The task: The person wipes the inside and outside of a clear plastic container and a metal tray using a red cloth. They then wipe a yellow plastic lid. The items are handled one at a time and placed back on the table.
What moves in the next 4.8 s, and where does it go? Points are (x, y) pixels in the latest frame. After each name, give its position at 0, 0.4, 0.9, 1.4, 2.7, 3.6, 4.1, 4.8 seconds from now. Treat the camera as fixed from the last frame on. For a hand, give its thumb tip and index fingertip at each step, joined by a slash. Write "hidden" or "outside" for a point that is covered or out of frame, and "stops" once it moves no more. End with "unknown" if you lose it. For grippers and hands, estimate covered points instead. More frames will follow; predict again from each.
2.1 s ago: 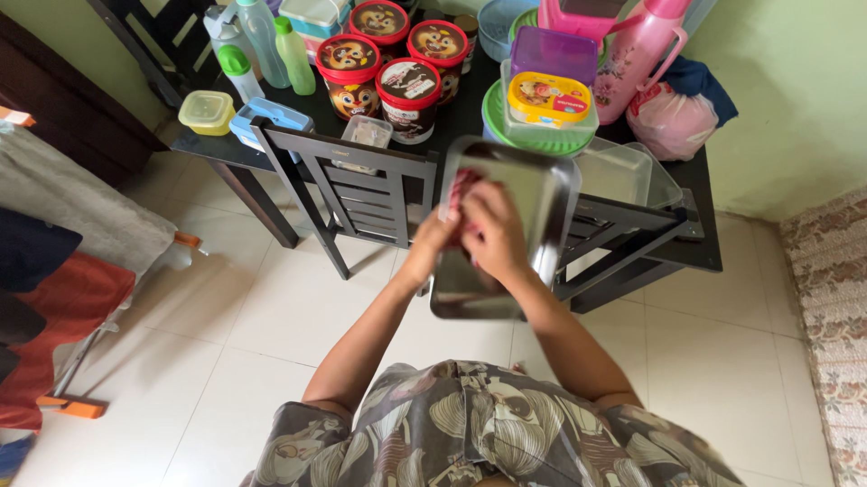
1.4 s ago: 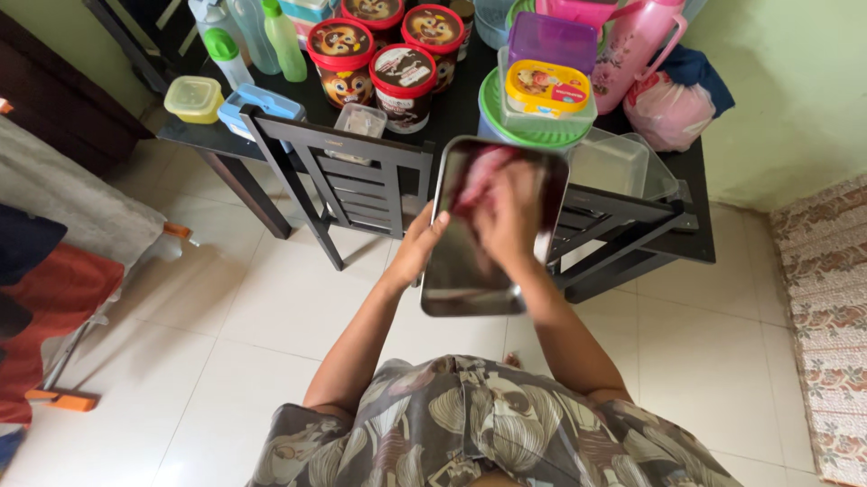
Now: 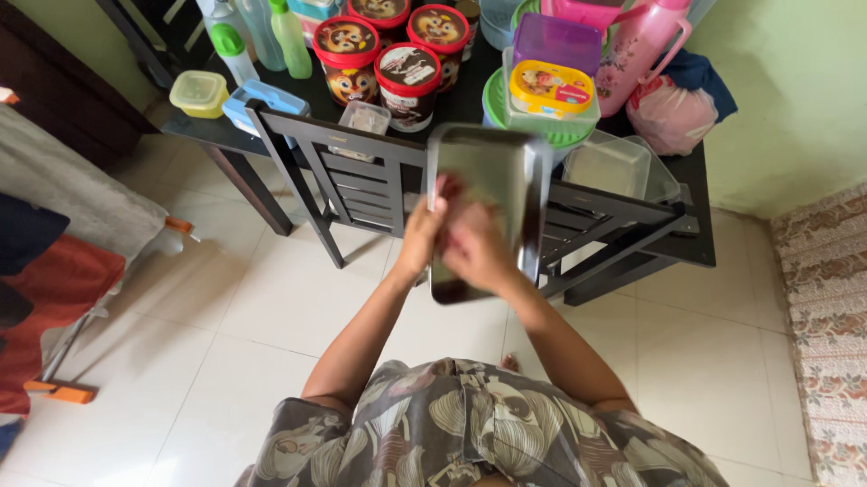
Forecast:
metal tray: (488, 214) (496, 223) (487, 224) (491, 226) (480, 210) (509, 214) (483, 186) (509, 229)
red checked cloth: (451, 216) (462, 199) (446, 215) (470, 185) (489, 179) (475, 208) (465, 221) (493, 188)
left hand: (432, 197)/(436, 184) (444, 200)/(450, 193) (431, 204)/(453, 199) (438, 209)/(453, 205) (444, 202)/(441, 188) (455, 211)/(462, 190) (441, 191)/(449, 177) (460, 210)/(455, 196)
right hand: (447, 237)/(453, 220) (451, 235)/(462, 194) (449, 240)/(445, 213) (463, 205)/(472, 171) (489, 190)/(509, 162) (477, 199)/(478, 180) (466, 238)/(461, 216) (489, 202)/(501, 169)

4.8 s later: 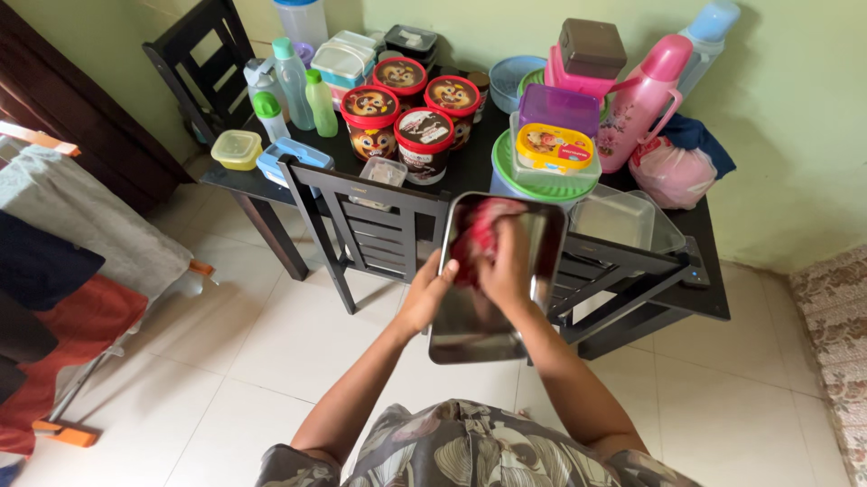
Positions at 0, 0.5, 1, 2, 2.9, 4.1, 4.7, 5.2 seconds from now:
metal tray: (496, 277) (506, 276) (503, 289) (438, 251) (455, 272) (446, 244) (521, 258) (594, 251)
red checked cloth: (477, 238) (469, 243) (509, 211) (484, 245) (501, 247) (453, 263) (505, 224) (565, 223)
left hand: (448, 258)/(446, 247) (455, 258)/(460, 243) (470, 273)/(471, 257) (404, 267)/(405, 245) (430, 268)/(417, 239) (399, 249)/(409, 242) (460, 239)/(468, 235) (533, 228)/(537, 231)
right hand: (474, 252)/(484, 221) (469, 269)/(470, 242) (496, 223)/(514, 197) (491, 230)/(499, 218) (501, 248)/(505, 235) (460, 270)/(455, 245) (508, 238)/(506, 215) (572, 252)/(569, 225)

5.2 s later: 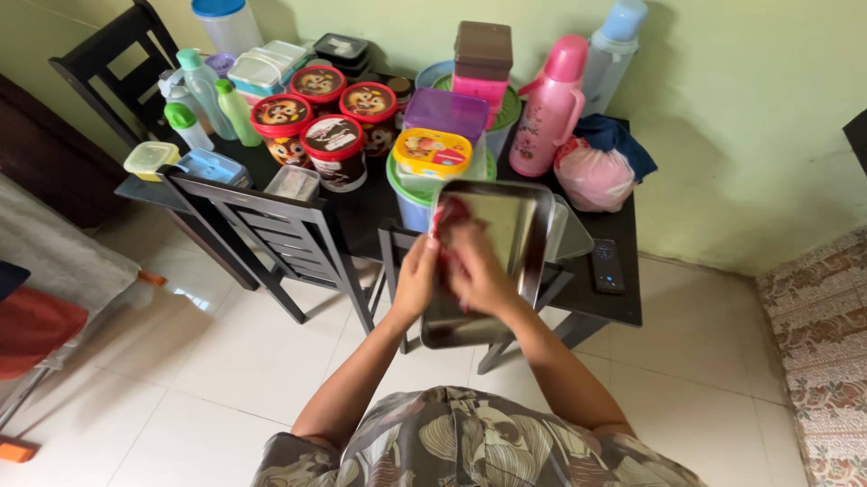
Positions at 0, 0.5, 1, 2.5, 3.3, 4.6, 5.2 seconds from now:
metal tray: (488, 264) (522, 253) (515, 262) (525, 307) (527, 319) (516, 296) (530, 307)
red checked cloth: (447, 237) (497, 284) (509, 284) (511, 282) (519, 284) (506, 325) (514, 295)
left hand: (421, 241)/(432, 242) (466, 245)/(478, 248) (462, 258)/(474, 256) (474, 292)/(469, 283) (479, 299)/(480, 297) (470, 289)/(476, 290) (484, 291)/(477, 289)
right hand: (457, 267)/(449, 239) (510, 293)/(497, 265) (526, 296)/(519, 278) (516, 292)/(512, 269) (527, 300)/(519, 279) (518, 319)/(507, 303) (519, 304)/(516, 275)

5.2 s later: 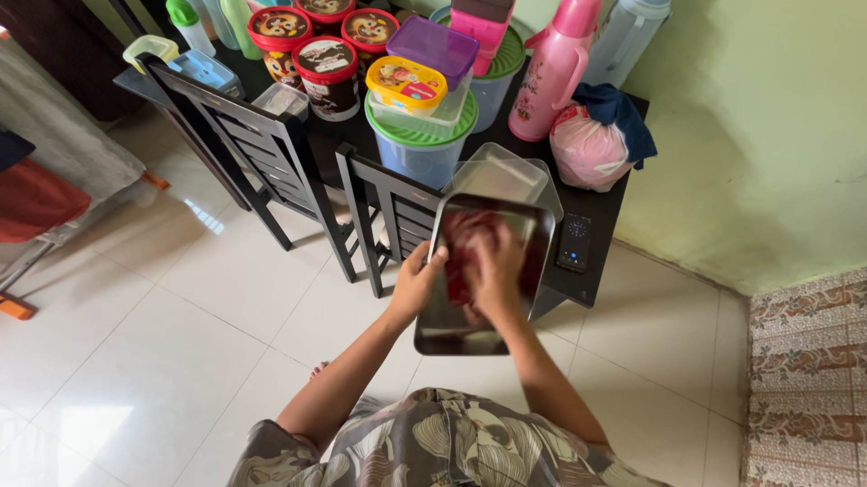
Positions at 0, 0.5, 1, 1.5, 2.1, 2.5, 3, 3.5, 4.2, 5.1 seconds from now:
metal tray: (484, 275) (477, 270) (474, 264) (480, 281) (488, 283) (491, 285) (491, 283) (472, 242) (438, 196) (489, 303)
red checked cloth: (465, 257) (441, 274) (453, 278) (484, 260) (452, 258) (463, 247) (446, 261) (455, 266) (563, 251) (535, 200)
left hand: (437, 248)/(436, 247) (426, 246)/(436, 253) (420, 244)/(435, 249) (431, 254)/(443, 253) (435, 254)/(452, 260) (439, 255)/(452, 262) (443, 255)/(451, 253) (422, 234)/(431, 229) (391, 208)/(406, 212) (460, 265)/(459, 273)
right hand: (469, 268)/(468, 237) (457, 281)/(448, 248) (468, 277)/(455, 254) (483, 264)/(485, 235) (464, 256)/(465, 227) (467, 256)/(467, 226) (467, 252)/(470, 229) (471, 262)/(463, 247) (535, 256)/(540, 237) (507, 231)/(496, 219)

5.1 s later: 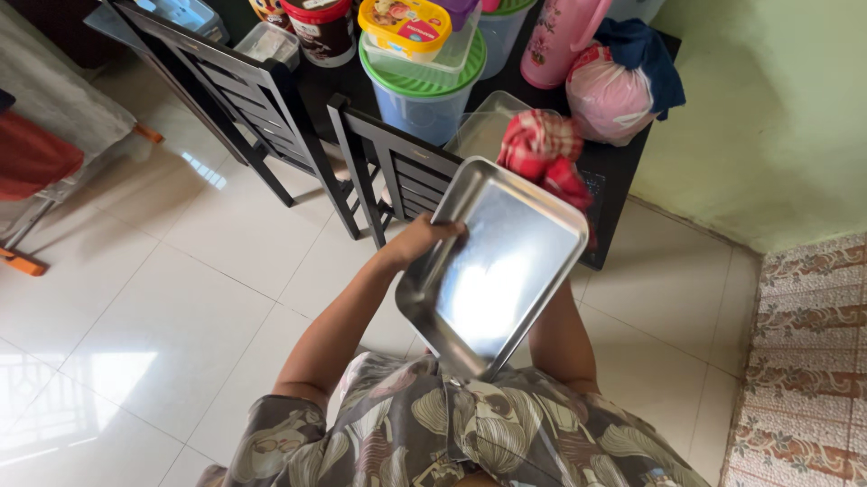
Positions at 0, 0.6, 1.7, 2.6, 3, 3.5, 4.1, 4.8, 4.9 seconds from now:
metal tray: (493, 266) (468, 205) (448, 172) (441, 150) (474, 185) (447, 220) (526, 121) (505, 159) (504, 178)
red checked cloth: (545, 156) (548, 230) (524, 253) (511, 228) (515, 211) (526, 193) (541, 200) (535, 201) (548, 198)
left hand: (462, 227)/(462, 235) (430, 180)/(424, 162) (410, 165)/(411, 164) (391, 159)/(390, 145) (415, 168)/(413, 141) (431, 194)/(433, 167) (450, 229)/(460, 189) (439, 208)/(445, 160) (440, 220)/(454, 173)
right hand: (513, 191)/(502, 177) (481, 196)/(471, 181) (473, 206)/(464, 194) (513, 201)/(518, 187) (525, 182)/(538, 173) (512, 182)/(525, 161) (563, 171)/(567, 164) (543, 168)/(559, 157) (558, 159)/(574, 148)

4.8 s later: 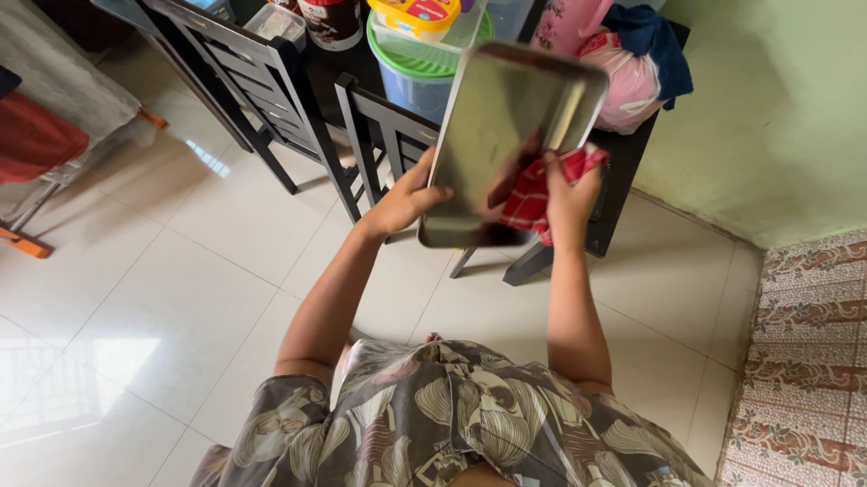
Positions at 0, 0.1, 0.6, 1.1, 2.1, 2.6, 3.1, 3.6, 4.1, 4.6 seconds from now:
metal tray: (511, 146) (510, 165) (472, 239) (486, 130) (470, 60) (552, 40) (532, 102) (513, 127) (518, 97) (518, 97)
red checked cloth: (539, 189) (553, 187) (536, 181) (486, 171) (562, 206) (547, 209) (619, 225) (618, 226) (625, 188) (573, 131)
large clear rectangular plastic container: (533, 109) (533, 109) (533, 109) (533, 109) (533, 109) (550, 96) (719, 76) (723, 75) hidden (644, 71)
left hand: (443, 194)/(449, 147) (443, 206)/(459, 160) (433, 221)/(445, 203) (433, 157)/(439, 143) (415, 74)/(412, 60) (497, 36)/(502, 50) (504, 94)/(495, 91) (483, 122)/(477, 109) (588, 173)/(650, 132) (545, 101)/(576, 74)
right hand: (549, 156)/(565, 145) (564, 147)/(581, 136) (521, 168)/(539, 140) (473, 199)/(472, 167) (591, 170)/(577, 176) (576, 177)/(566, 178) (666, 221)/(663, 217) (662, 222)/(659, 216) (672, 180)/(664, 176) (542, 152)/(564, 119)

